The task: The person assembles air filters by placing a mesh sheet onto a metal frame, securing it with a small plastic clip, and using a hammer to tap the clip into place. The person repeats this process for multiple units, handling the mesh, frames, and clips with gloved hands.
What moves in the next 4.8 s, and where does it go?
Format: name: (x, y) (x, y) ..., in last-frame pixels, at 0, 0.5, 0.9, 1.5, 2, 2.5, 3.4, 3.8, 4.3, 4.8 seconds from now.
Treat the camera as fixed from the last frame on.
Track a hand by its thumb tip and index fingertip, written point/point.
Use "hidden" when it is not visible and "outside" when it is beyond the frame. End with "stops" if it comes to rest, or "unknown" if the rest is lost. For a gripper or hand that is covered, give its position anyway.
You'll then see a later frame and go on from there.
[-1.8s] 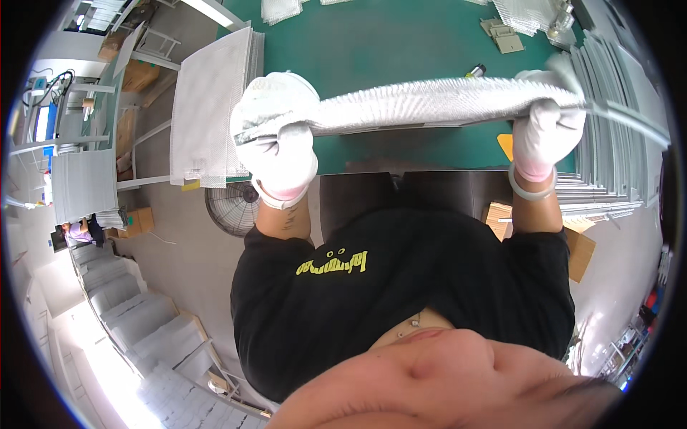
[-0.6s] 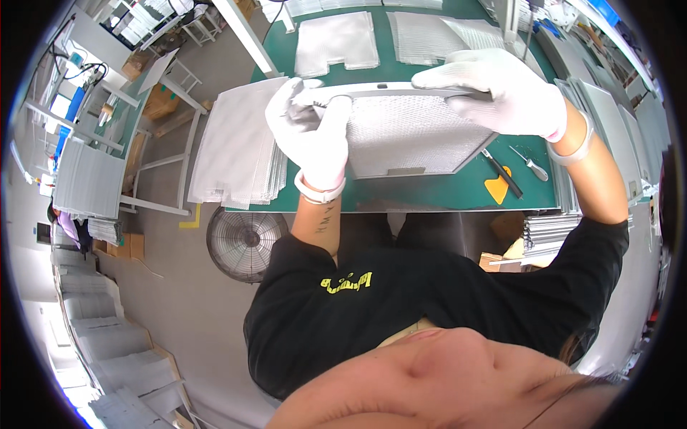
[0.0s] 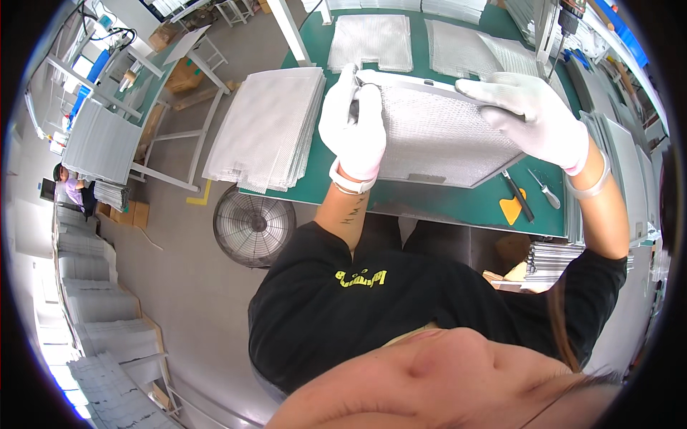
metal-framed mesh filter: (435, 131) (437, 134) (434, 136) (447, 134) (381, 119) (390, 102) (389, 105) (396, 126) (399, 121) (405, 129)
soft-faced hammer with black handle: (513, 188) (513, 188) (513, 188) (513, 188) (498, 175) (510, 158) (526, 170) (610, 168) (536, 177) (512, 183)
left hand: (363, 89)/(346, 64) (374, 92)/(358, 72) (377, 100)/(361, 83) (365, 94)/(347, 73) (472, 137)/(496, 132) (471, 111)/(478, 100) (470, 121)/(468, 112) (476, 157)/(469, 143) (482, 145)/(484, 127) (496, 162)/(482, 161)
right hand: (495, 114)/(464, 88) (495, 117)/(465, 93) (497, 118)/(469, 96) (535, 147)/(535, 130) (500, 187)/(510, 174) (508, 180)/(510, 162) (510, 193)/(523, 167) (586, 215)/(598, 172) (553, 219)/(552, 183) (517, 179)/(524, 152)

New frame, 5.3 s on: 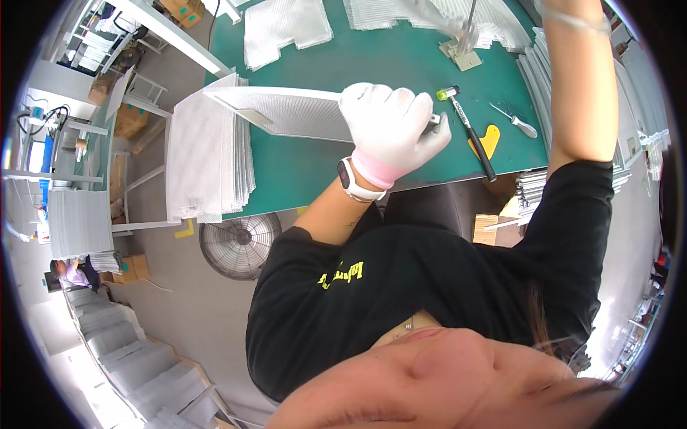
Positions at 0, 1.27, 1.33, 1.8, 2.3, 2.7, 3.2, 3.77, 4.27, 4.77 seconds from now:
metal-framed mesh filter: (322, 116) (297, 130) (296, 131) (308, 112) (328, 163) (393, 190) (421, 217) (427, 216) (428, 214) (416, 199)
power drill with grey screw feeder: (451, 21) (354, 52) (351, 52) (411, 30) (387, 34) (387, 46) (399, 98) (394, 111) (402, 98) (396, 42)
left hand: (430, 112)/(425, 107) (431, 107)/(429, 91) (434, 107)/(430, 90) (428, 118)/(418, 111) (341, 250)/(343, 237) (361, 163)/(352, 160) (410, 199)/(400, 190) (413, 207)/(413, 184) (413, 204)/(414, 181) (397, 180)/(389, 158)

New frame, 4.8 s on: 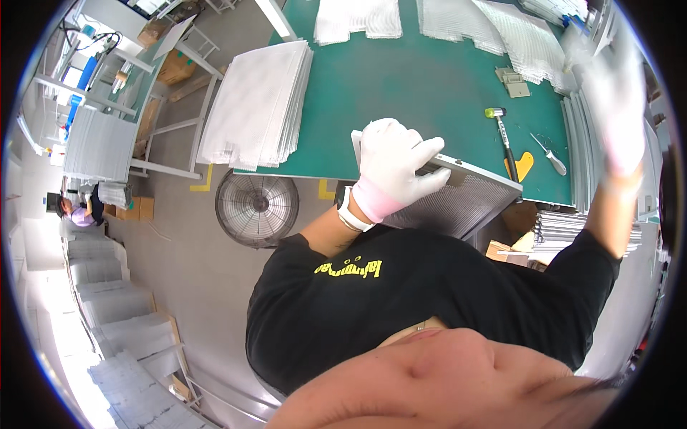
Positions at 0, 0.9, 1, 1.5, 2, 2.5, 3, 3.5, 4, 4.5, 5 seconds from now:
metal-framed mesh filter: (451, 195) (636, 152) (630, 140) stops
power drill with grey screw feeder: (472, 50) outside stops
notched fine mesh sheet: (250, 105) (251, 103) (245, 102) (398, 98) (403, 113) stops
notched open mesh sheet: (357, 17) (357, 17) (357, 17) (357, 17) (357, 17) (359, 13) outside (395, 68) (409, 102) (290, 85) (344, 148)
left hand: (441, 171)/(440, 147) (255, 163)/(222, 146) (236, 158)/(210, 145) (403, 189)/(378, 160) (351, 37)/(335, 34) (343, 33)/(319, 21) outside (350, 121)/(334, 101) (355, 138)/(351, 133) (368, 149)/(358, 127) (367, 145)/(359, 123)

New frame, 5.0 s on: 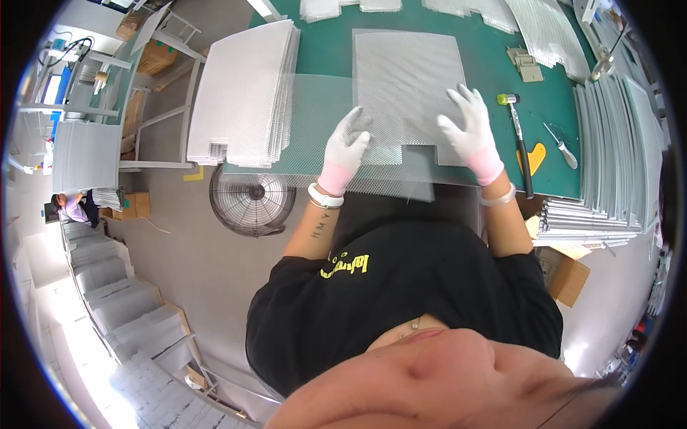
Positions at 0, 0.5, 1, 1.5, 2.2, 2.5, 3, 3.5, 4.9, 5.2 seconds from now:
notched open mesh sheet: (343, 137) (376, 183) (369, 168) (365, 140) (401, 106) (405, 92) (406, 90) (408, 96) stops
notched wavy mesh sheet: (469, 9) (469, 9) (469, 9) (469, 9) (469, 9) hidden hidden hidden outside outside
left hand: (368, 134)/(359, 108) (379, 182)/(351, 133) (424, 227)/(389, 156) (430, 204)/(381, 135) (198, 116)/(170, 101) (344, 136)/(335, 105) (375, 127)/(337, 95) (380, 134)/(350, 100) (371, 127)/(357, 91) (400, 113)/(394, 74)
right hand: (439, 119)/(452, 90) (454, 133)/(459, 106) (441, 147)/(442, 117) (410, 142)/(417, 101) (435, 136)/(448, 102) (448, 124)/(462, 89) (457, 126)/(464, 97) (452, 131)/(459, 105) (450, 18)/(449, 7) (425, 10)/outside

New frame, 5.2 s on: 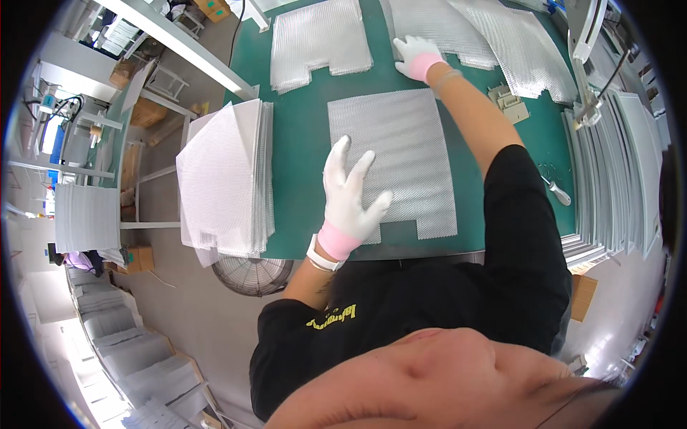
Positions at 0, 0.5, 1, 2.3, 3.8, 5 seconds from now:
notched wavy mesh sheet: (429, 24) (423, 9) (432, 51) (391, 173) (389, 180) hidden
notched fine mesh sheet: (217, 177) (217, 177) (217, 177) (217, 177) (375, 175) (388, 166)
left hand: (379, 195)/(368, 157) (372, 72)/(387, 68) (362, 62)/(356, 42) (365, 210)/(345, 179) (335, 232)/(302, 192) (360, 204)/(325, 174)
right hand: (400, 58)/(402, 45) (412, 21)/(411, 17) (467, 85)/(485, 47) (440, 211)/(448, 183) (457, 213)/(461, 189) (439, 207)/(446, 186)

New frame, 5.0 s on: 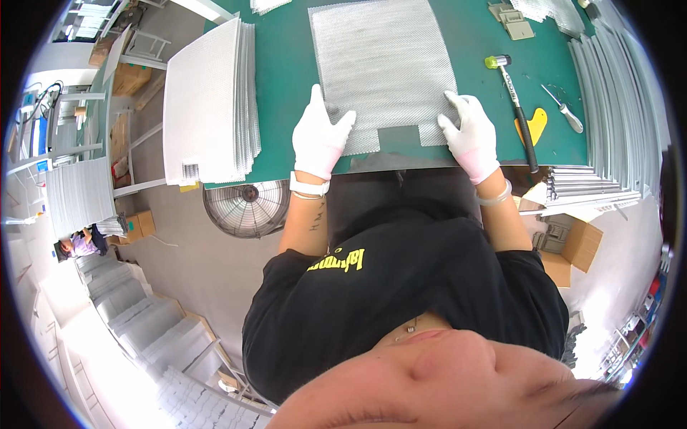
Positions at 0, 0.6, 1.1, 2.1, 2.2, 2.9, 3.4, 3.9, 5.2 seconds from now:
notched coarse mesh sheet: (547, 13) (547, 13) outside (371, 66) (381, 67) (386, 74) (392, 73) (397, 98) (395, 101)
grey plastic clip: (518, 29) (518, 29) (518, 29) (518, 29) (518, 29) (518, 29) (517, 29) (526, 44) (411, 182)
left hand: (354, 115)/(314, 87) (350, 113)/(322, 83) (348, 102)/(320, 70) (350, 120)/(304, 83) (361, 119)/(323, 79) (365, 116)/(335, 82) (359, 112)/(342, 71) (394, 180)/(388, 167) (381, 169)/(387, 165)
right hand: (442, 118)/(449, 95) (472, 71)/(476, 54) outside (457, 128)/(467, 81) (455, 128)/(463, 89) (448, 119)/(453, 94) (507, 38)/(521, 31) (518, 53)/(525, 52) (421, 177)/(406, 178)

